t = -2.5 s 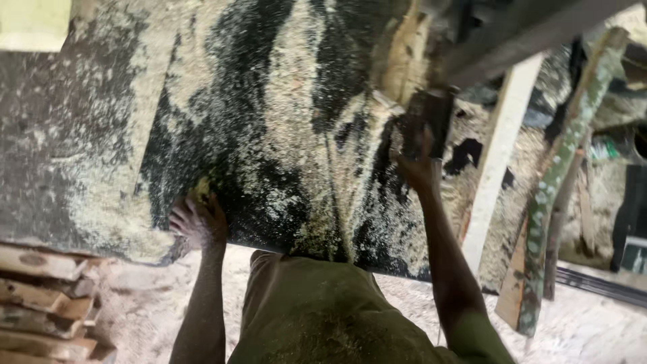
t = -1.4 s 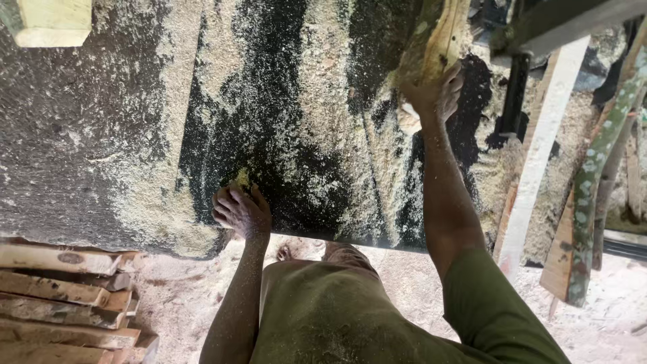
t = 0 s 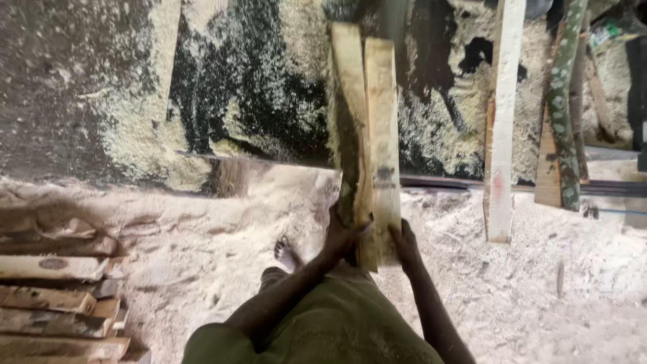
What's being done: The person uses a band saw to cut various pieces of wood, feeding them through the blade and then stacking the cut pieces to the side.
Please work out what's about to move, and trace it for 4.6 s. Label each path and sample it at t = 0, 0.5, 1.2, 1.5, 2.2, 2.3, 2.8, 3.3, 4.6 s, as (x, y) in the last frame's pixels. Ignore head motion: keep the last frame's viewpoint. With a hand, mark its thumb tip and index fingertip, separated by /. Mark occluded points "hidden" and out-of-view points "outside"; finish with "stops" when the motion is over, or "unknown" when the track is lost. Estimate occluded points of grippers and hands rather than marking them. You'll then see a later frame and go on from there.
bark-edged wood slab with pale end: (349, 126) (318, 32) outside stops
pale plank with dark smudge: (381, 152) (403, 156) (555, 45) (510, 94) stops
wood piece with orange end: hidden hidden outside outside (390, 13) (389, 18) (387, 0) (390, 18) (396, 133)
left hand: (363, 220)/(338, 197) (311, 80)/(274, 68) (285, 154)/(266, 136) (278, 164)/(258, 146) (276, 181)/(251, 163) (274, 181)/(249, 162) (408, 73)/(379, 49) (384, 59)/(379, 35) (396, 260)/(397, 209)
right hand: (391, 222)/(396, 218) (380, 227)/(409, 204) (500, 153)/(540, 131) (482, 160)/(510, 144) (380, 71)/(405, 68) (380, 72)/(410, 67) (384, 88)/(403, 87) (405, 90)/(402, 97) (427, 228)/(413, 220)

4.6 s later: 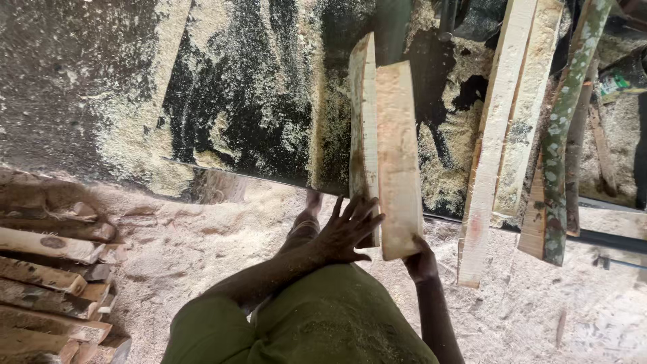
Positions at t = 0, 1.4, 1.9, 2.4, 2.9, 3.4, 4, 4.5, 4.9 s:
bark-edged wood slab with pale end: outside outside outside outside (402, 6) (396, 25) (385, 109) (394, 116) (393, 110)
wood piece with orange end: (363, 136) outside stops
wide pale plank: (398, 160) (546, 84) (548, 114) stops
narrow yellowish plank: hidden hidden hidden hidden hidden (410, 48) (393, 115) (424, 153) (519, 103)
left hand: (374, 264)/(380, 214) (330, 156)/(311, 129) (378, 113)/(363, 92) (422, 73)/(396, 40) (410, 90)/(390, 60) (399, 114)/(379, 83) (381, 197)/(360, 164) (370, 204)/(351, 181) (375, 207)/(351, 183)
right hand: (411, 237)/(401, 228) (501, 156)/(540, 135) (390, 120)/(418, 100) (405, 77)/(403, 75) (387, 106)/(402, 107) (372, 134)/(396, 131) (369, 214)/(386, 201) (401, 232)/(436, 217) (479, 175)/(525, 167)

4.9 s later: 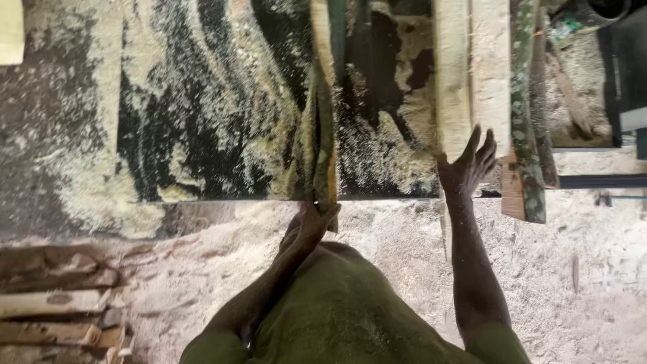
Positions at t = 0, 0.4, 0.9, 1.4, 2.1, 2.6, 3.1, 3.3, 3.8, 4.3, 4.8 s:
bark-edged wood slab with pale end: (323, 111) (344, 122) (356, 164) (469, 123) (535, 76) stops
wood piece with orange end: outside outside outside outside outside outside outside outside (339, 20) (326, 80) (301, 146)
narrow yellowish plank: (453, 76) (441, 85) stops
wide slab with grey bark: hidden hidden hidden hidden hidden hidden hidden hidden (352, 16) (342, 77) (363, 141)
left hand: (340, 206)/(315, 187) (357, 240)/(348, 217) (355, 219)/(351, 217) (457, 180)/(449, 146) (328, 190)/(322, 170) (361, 28)/(338, 21) (354, 35)/(324, 20) (364, 55)/(334, 34) (363, 81)/(334, 62) (359, 163)/(318, 138) (295, 204)/(298, 203)
right hand: (434, 152)/(473, 136) (344, 222)/(376, 187) (383, 277)/(409, 238) (440, 232)/(474, 220) (528, 136)/(557, 119) (354, 74)/(364, 57) (358, 73)/(372, 63) (360, 78)/(374, 68) (353, 105)/(367, 100) (342, 192)/(349, 180) (350, 222)/(396, 190)

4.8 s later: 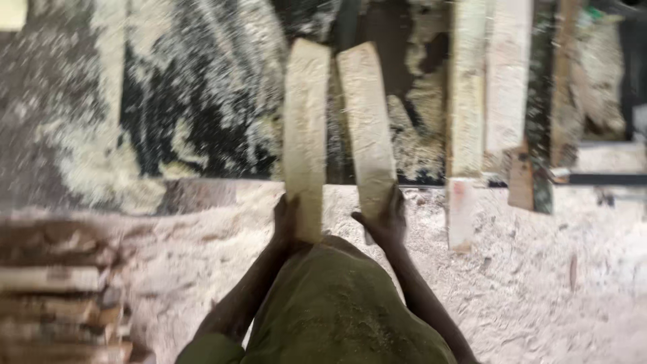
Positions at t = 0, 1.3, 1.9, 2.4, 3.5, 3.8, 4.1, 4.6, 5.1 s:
wood piece with orange end: (305, 140) outside stops
wide slab with grey bark: (369, 136) (541, 70) (523, 66) stops
long yellowish wood piece: hidden (325, 3) (325, 3) (322, 22) (324, 40) (328, 65) (323, 117) (306, 100) outside
long pale yellow plank: hidden hidden hidden hidden (339, 32) (344, 59) (350, 115) (379, 133) (434, 75)
left hand: (298, 197)/(301, 196) (383, 178)/(378, 165) (318, 106)/(304, 94) (343, 60)/(321, 37) (350, 112)/(316, 77) (352, 134)/(320, 103) (337, 209)/(308, 185) (322, 172)/(310, 170) (268, 144)/(238, 124)
right hand: (353, 216)/(399, 184) (505, 99)/(544, 77) (361, 127)/(382, 98) (333, 96)/(352, 88) (323, 147)/(355, 124) (319, 176)/(344, 157) (349, 231)/(359, 204) (381, 229)/(415, 205) (398, 167)/(437, 153)

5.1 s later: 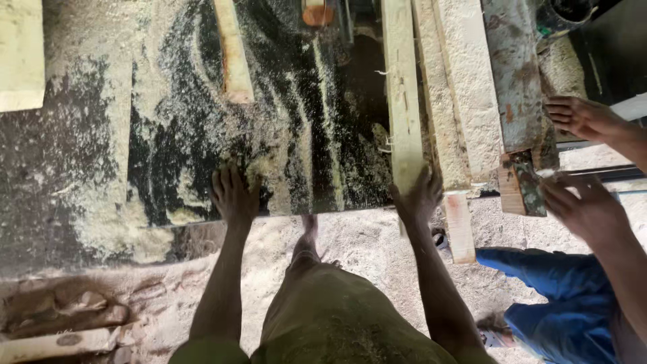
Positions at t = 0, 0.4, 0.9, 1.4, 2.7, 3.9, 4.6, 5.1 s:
wood piece with orange end: (316, 10) (316, 10) (316, 10) (282, 15) (307, 59) (287, 117) (222, 60) (222, 60)
long pale yellow plank: (403, 101) (402, 98) (395, 125) stops
pale plank with reddish knot: hidden hidden hidden hidden (318, 63) (342, 169) (406, 81) (394, 80)
left hand: (261, 181)/(230, 166) (252, 189)/(225, 177) (251, 199)/(225, 190) (323, 74)/(301, 71) (333, 111)/(313, 102) (318, 183)/(306, 183) (283, 175)/(251, 158) (277, 178)/(248, 164)
right hand: (388, 188)/(423, 169) (391, 161)/(401, 146) (327, 170)/(343, 147) (316, 90)/(340, 77) (332, 148)/(355, 134) (363, 227)/(388, 200) (399, 152)/(424, 134) (396, 133)/(422, 111)

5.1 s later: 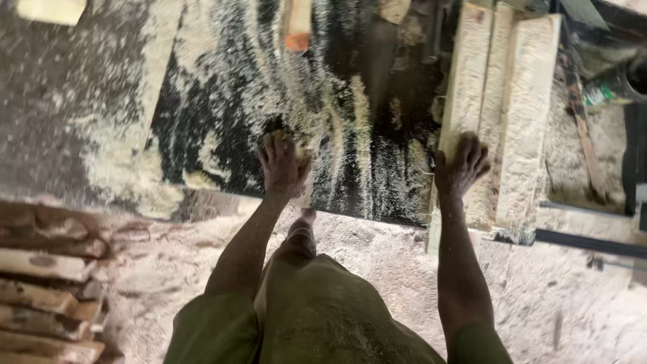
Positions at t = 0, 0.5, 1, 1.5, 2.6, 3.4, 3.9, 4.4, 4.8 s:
long yellowish wood piece: (395, 10) (395, 10) (395, 10) (376, 48) (384, 52) (387, 66) (369, 132) (343, 74) outside
pale plank with reddish knot: (466, 96) (464, 96) (465, 93) (455, 110) stops
thin yellow-green plank: hidden hidden hidden (393, 72) (399, 56) (399, 66) (386, 135) (399, 161) (448, 159)
left hand: (309, 156)/(284, 134) (309, 160)/(283, 137) (307, 160)/(282, 138) (379, 108)/(360, 90) (388, 110)/(370, 85) (385, 135)/(366, 103) (381, 231)/(363, 205) (363, 111)/(348, 112) (318, 134)/(295, 107)
right hand: (438, 147)/(471, 133) (442, 158)/(470, 140) (440, 160)/(473, 144) (374, 125)/(393, 116) (364, 135)/(391, 128) (355, 159)/(388, 138) (366, 247)/(383, 224) (380, 268)/(420, 248) (419, 275)/(451, 261)

